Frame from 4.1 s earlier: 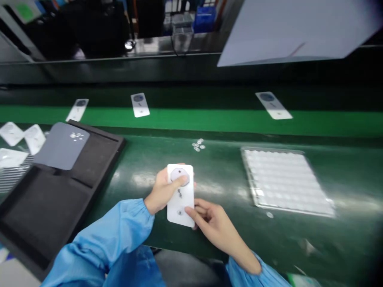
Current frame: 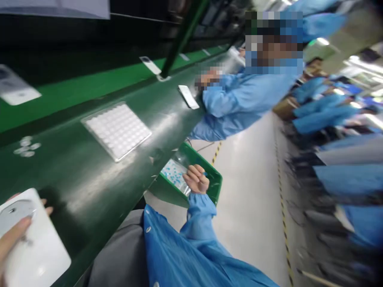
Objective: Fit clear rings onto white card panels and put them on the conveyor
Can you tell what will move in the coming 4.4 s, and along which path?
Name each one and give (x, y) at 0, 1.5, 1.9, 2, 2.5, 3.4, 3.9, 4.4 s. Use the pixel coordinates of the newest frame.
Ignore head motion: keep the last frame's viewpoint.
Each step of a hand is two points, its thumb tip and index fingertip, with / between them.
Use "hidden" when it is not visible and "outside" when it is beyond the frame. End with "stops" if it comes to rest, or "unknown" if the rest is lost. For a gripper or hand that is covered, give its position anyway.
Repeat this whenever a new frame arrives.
white card panel: (16, 86) outside outside outside (24, 251) (34, 234) (35, 232) (33, 236)

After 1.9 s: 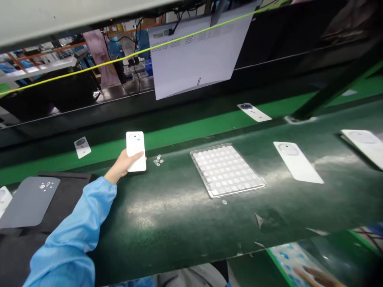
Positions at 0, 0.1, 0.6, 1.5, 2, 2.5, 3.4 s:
white card panel: (136, 151) (138, 168) (150, 215) (148, 210) (148, 209) (146, 211) (160, 217)
left hand: (146, 152)/(143, 149) (148, 170)/(145, 162) (157, 196)/(157, 195) (160, 193)/(157, 192) (163, 195)/(156, 191) (161, 196)/(156, 191) (158, 201)/(160, 200)

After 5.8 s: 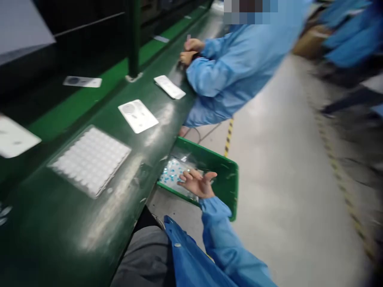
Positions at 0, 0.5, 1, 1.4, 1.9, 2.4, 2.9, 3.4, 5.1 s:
right hand: (183, 175)/(182, 168) (123, 217)/(122, 221) outside outside (39, 283)/outside outside/(29, 283) outside (44, 285)/outside (167, 189)/(173, 195)

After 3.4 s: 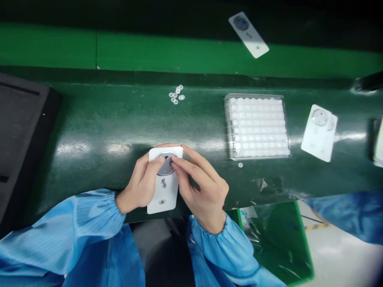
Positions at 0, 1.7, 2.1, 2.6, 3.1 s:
white card panel: (164, 180) (162, 178) (164, 178) (163, 182) (175, 180)
left hand: (163, 156)/(177, 149) (169, 148)/(173, 141) (171, 166)/(169, 137) (174, 166)/(165, 136) (176, 161)/(177, 143)
right hand: (179, 167)/(172, 162) (278, 211)/(270, 219) (275, 196)/(266, 186) (189, 184)/(180, 167) (182, 188)/(174, 178)

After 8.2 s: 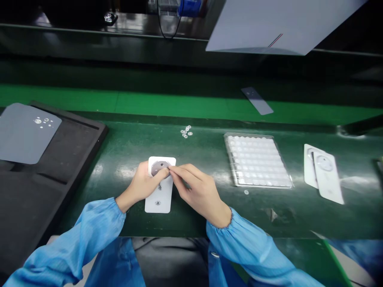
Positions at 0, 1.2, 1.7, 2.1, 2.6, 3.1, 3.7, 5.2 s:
white card panel: (160, 185) (160, 183) (172, 181) (181, 181) (190, 180) (183, 179) (196, 195) (186, 191)
small clear ring: (246, 192) (246, 192) (246, 192) (246, 192) (247, 189) (218, 235) (196, 194) (182, 186)
left hand: (168, 170)/(167, 174) (170, 174)/(167, 174) (172, 171)/(171, 165) unknown
right hand: (175, 174)/(168, 170) (175, 171)/(172, 172) (249, 193)/(249, 197) (316, 251)/(322, 243) (258, 189)/(248, 186) (225, 247)/(224, 233) (205, 192)/(201, 204) (184, 185)/(187, 194)

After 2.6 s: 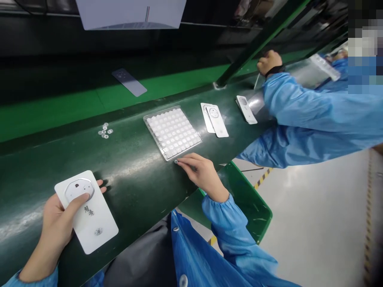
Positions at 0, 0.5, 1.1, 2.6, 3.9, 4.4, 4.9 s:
white card panel: (87, 211) (89, 208) (98, 225) (78, 233) (32, 163) outside outside
purple-grey card panel: (129, 82) (129, 82) (129, 82) (129, 82) (129, 82) (129, 82) (27, 92)
small clear ring: (176, 162) (169, 214) (134, 197) (121, 195) hidden hidden hidden
left hand: (98, 187)/(93, 180) (96, 186)/(71, 166) (128, 207)/(127, 193) (114, 206)/(85, 172) (35, 135)/(17, 127) (23, 89)/outside (28, 92)/(15, 84)
right hand: (177, 162)/(173, 161) (173, 224)/(167, 215) (128, 199)/(133, 210) (110, 201)/(121, 206) unknown

